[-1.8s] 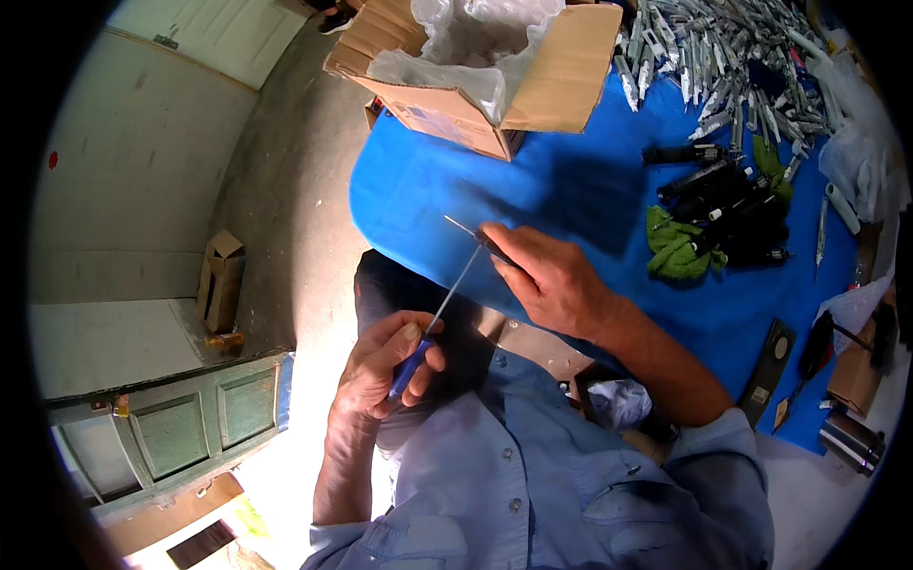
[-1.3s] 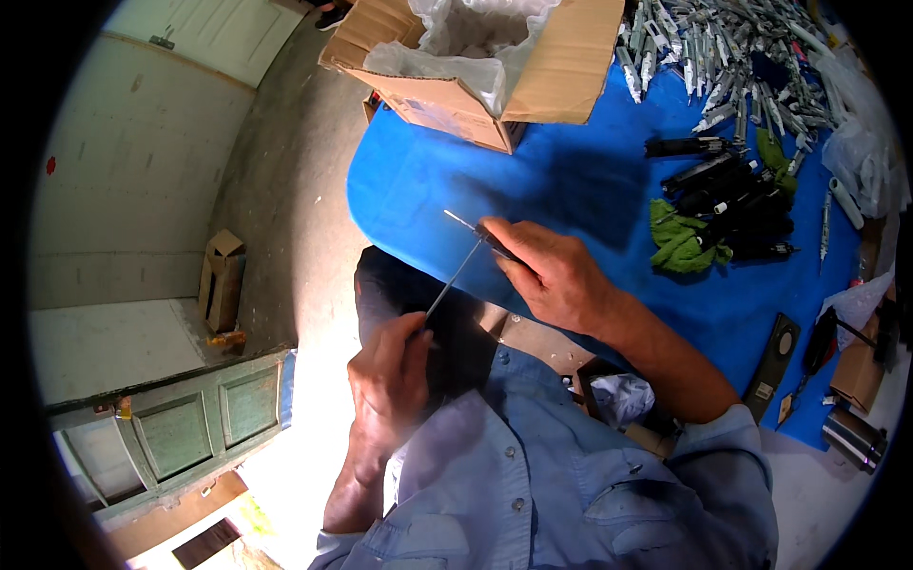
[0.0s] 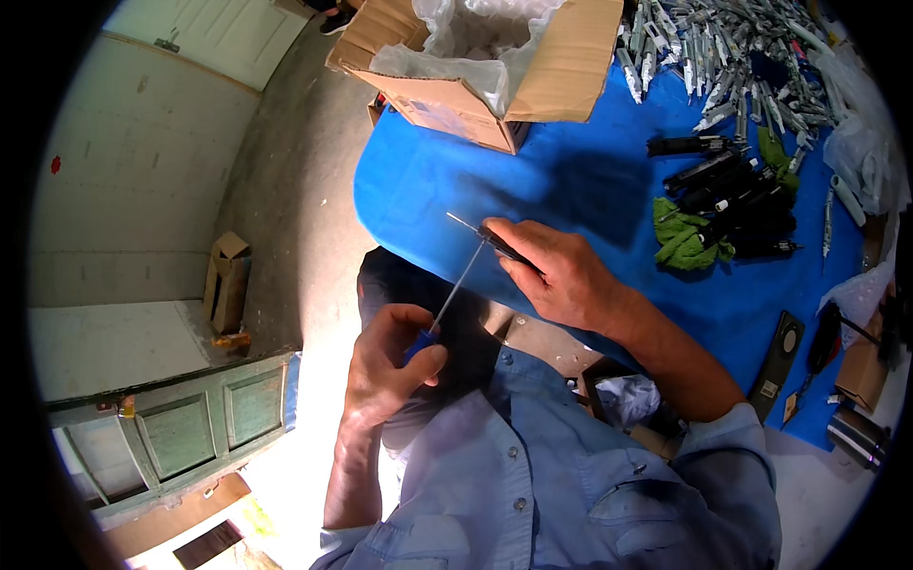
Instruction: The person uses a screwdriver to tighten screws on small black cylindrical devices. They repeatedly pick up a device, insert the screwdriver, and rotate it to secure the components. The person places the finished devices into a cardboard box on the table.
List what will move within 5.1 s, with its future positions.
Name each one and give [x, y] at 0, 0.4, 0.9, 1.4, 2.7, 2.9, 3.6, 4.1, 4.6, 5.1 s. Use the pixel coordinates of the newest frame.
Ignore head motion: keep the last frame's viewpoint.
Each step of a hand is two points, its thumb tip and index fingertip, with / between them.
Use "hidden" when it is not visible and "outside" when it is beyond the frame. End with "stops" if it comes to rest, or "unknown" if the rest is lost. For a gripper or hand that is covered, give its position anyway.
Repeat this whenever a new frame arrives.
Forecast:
blue-handled screwdriver: [437, 321] [437, 308] [433, 317] [434, 315] [432, 308] [433, 308] [431, 308] [423, 308] [426, 308] [429, 311]
thin metal shaft piece: [464, 222] [468, 214] [470, 212] [473, 211] [475, 211] [478, 208] [476, 211] stops
left hand: [441, 347]/[429, 322] [427, 344]/[424, 317] [419, 362]/[408, 333] [421, 343]/[407, 326] [418, 339]/[406, 324] [418, 348]/[411, 323] [415, 337]/[406, 312] [401, 326]/[403, 314] [405, 333]/[408, 309] [419, 339]/[407, 311]

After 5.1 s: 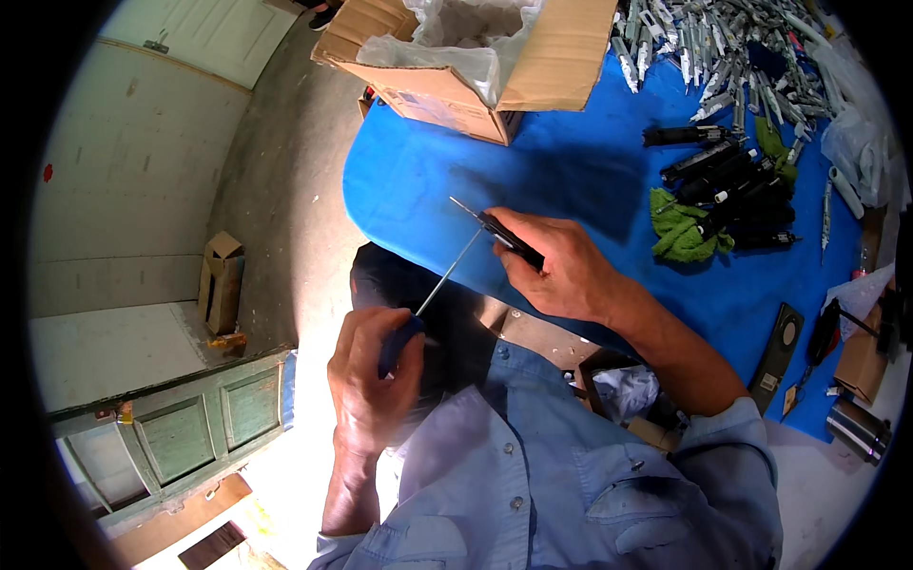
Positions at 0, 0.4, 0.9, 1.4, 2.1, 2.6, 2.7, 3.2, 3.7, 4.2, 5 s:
blue-handled screwdriver: [422, 308] [422, 309] [426, 311] [427, 310] [427, 311] [430, 308] [429, 308] [418, 303] [451, 223] [450, 222] [403, 229]
left hand: [413, 337]/[399, 309] [396, 317]/[407, 308] [416, 338]/[403, 315] [417, 334]/[401, 306] [417, 336]/[404, 303] [418, 325]/[414, 301] [420, 328]/[414, 302] [423, 325]/[422, 311] [474, 236]/[468, 231] [476, 227]/[474, 233] [439, 228]/[446, 246]

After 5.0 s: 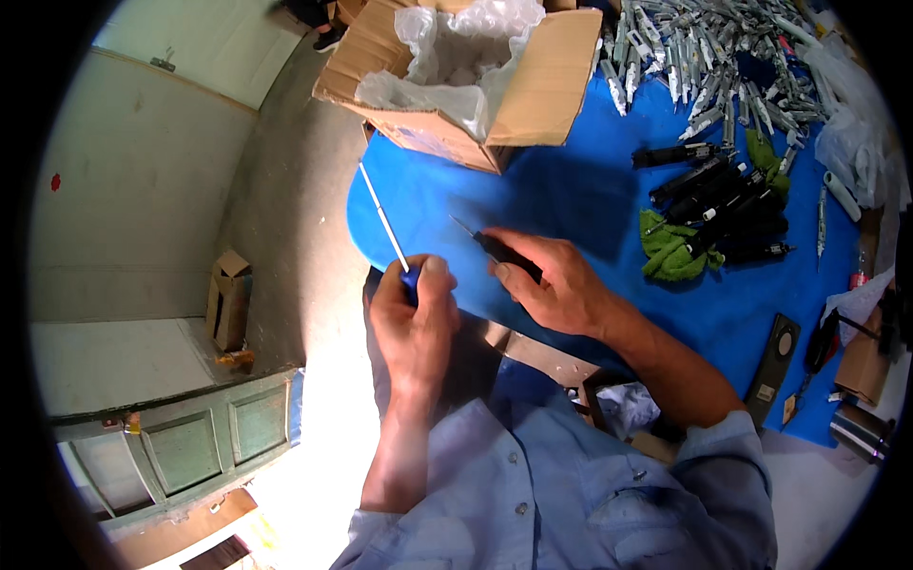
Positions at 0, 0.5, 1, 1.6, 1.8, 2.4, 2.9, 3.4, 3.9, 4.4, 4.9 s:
blue-handled screwdriver: [401, 258] [338, 50] outside [447, 234] [466, 217] [476, 221] stops
black cylindrical device: [511, 258] [513, 250] [514, 246] [531, 256] [519, 258] [506, 271] [507, 274] [520, 261] [498, 270] [464, 314] [439, 330]
thin metal shaft piece: [465, 227] [468, 219] [476, 207] [486, 192] [475, 195] [460, 231] [461, 234] [484, 212] [460, 228] [444, 317] [389, 329]
left hand: [434, 257]/[442, 273] [369, 72]/[363, 82] [367, 14]/[356, 20] [448, 248]/[441, 227] [458, 232]/[455, 206] [445, 198]/[459, 227] [444, 207]/[463, 236] [506, 273]/[493, 270] [489, 280]/[488, 286] [452, 337]/[456, 340] [409, 364]/[412, 371]
right hand: [501, 272]/[485, 235] [498, 264]/[485, 231] [496, 260]/[481, 230] [523, 232]/[492, 217] [514, 241]/[483, 219] [503, 286]/[483, 283] [501, 284]/[476, 278] [512, 269]/[497, 230] [500, 283]/[483, 247] [454, 296]/[440, 267] [429, 305]/[410, 281]

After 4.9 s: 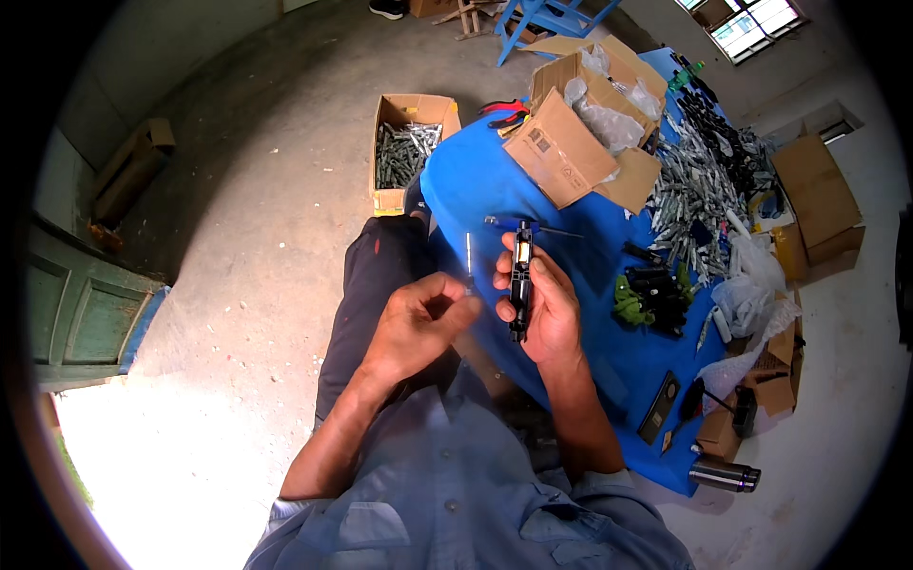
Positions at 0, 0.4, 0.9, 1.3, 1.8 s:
black cylindrical device: [521, 282] [512, 293] [507, 293] [531, 321] [810, 376]
thin metal shaft piece: [469, 265] [456, 273] [443, 267] [399, 232] [387, 211]
left hand: [476, 302]/[465, 311] [468, 301]/[463, 310] [456, 297]/[460, 305] [410, 254]/[414, 259] [392, 229]/[397, 237]
right hand: [538, 259]/[509, 238] [522, 281]/[501, 249] [514, 286]/[502, 259] [534, 330]/[527, 302] [811, 373]/[802, 366]

